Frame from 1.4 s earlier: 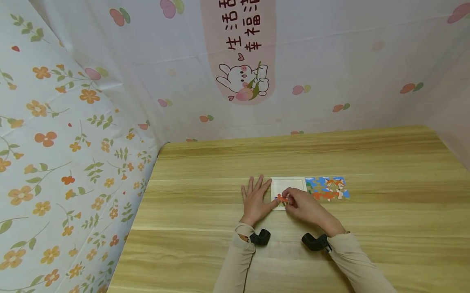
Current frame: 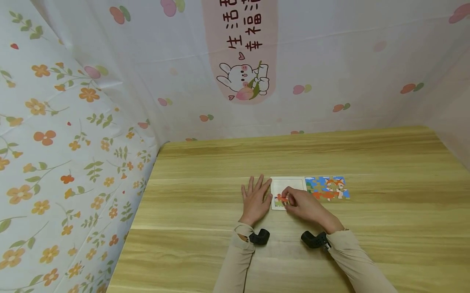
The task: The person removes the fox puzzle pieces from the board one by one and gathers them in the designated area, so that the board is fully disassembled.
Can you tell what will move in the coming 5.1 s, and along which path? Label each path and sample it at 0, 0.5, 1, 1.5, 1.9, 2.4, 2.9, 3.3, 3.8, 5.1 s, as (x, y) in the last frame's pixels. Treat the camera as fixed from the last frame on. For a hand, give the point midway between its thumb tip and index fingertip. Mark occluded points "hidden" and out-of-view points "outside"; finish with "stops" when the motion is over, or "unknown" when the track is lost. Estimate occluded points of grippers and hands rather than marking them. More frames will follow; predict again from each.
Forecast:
orange and green corner puzzle piece: (279, 201) (280, 201) (279, 201) (279, 201) (279, 201) (278, 201) (281, 201) (287, 201) (295, 202) (309, 201)
right hand: (288, 203) (288, 202) (288, 202) (288, 203) (288, 203) (287, 202) (290, 202) (297, 203) (303, 204) (319, 203)

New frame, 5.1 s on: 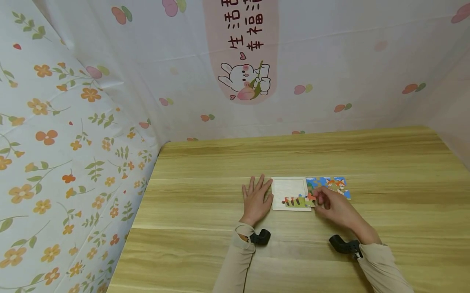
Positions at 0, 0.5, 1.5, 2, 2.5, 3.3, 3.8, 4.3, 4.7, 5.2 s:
right hand: (320, 204) (324, 204) (328, 210) (326, 209) stops

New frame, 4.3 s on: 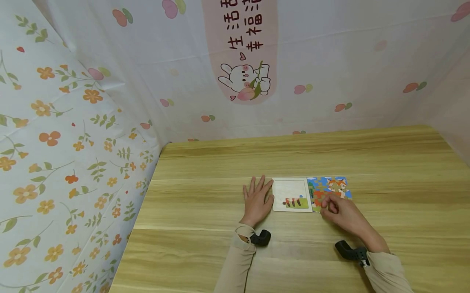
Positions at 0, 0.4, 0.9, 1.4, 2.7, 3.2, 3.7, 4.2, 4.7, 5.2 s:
right hand: (328, 210) (328, 209) (325, 208) (314, 207) (301, 203) stops

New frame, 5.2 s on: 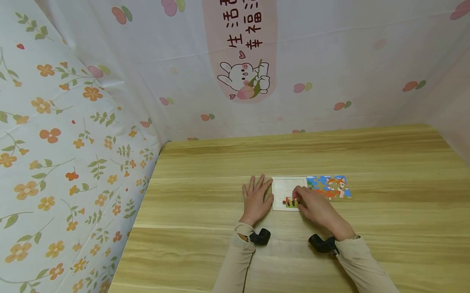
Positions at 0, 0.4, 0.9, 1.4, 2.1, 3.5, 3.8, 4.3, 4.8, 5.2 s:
puzzle piece with fox legs: (291, 202) (291, 202) (291, 201) (295, 202) (312, 203) (332, 205) stops
right hand: (301, 203) (301, 202) (302, 202) (306, 203) (323, 203) (344, 204) stops

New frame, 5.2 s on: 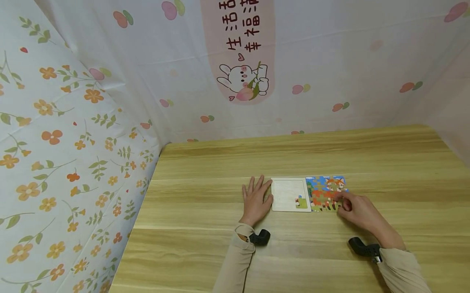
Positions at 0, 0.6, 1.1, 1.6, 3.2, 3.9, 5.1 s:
right hand: (342, 206) (344, 206) (328, 204) (316, 206) (306, 203) stops

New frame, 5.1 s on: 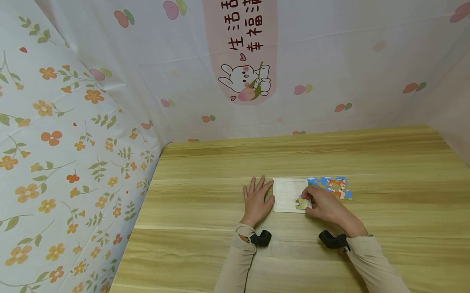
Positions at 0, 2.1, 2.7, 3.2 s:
green corner puzzle piece: (303, 204) (343, 206) (352, 206) hidden
right hand: (310, 205) (351, 208) (359, 207) unknown

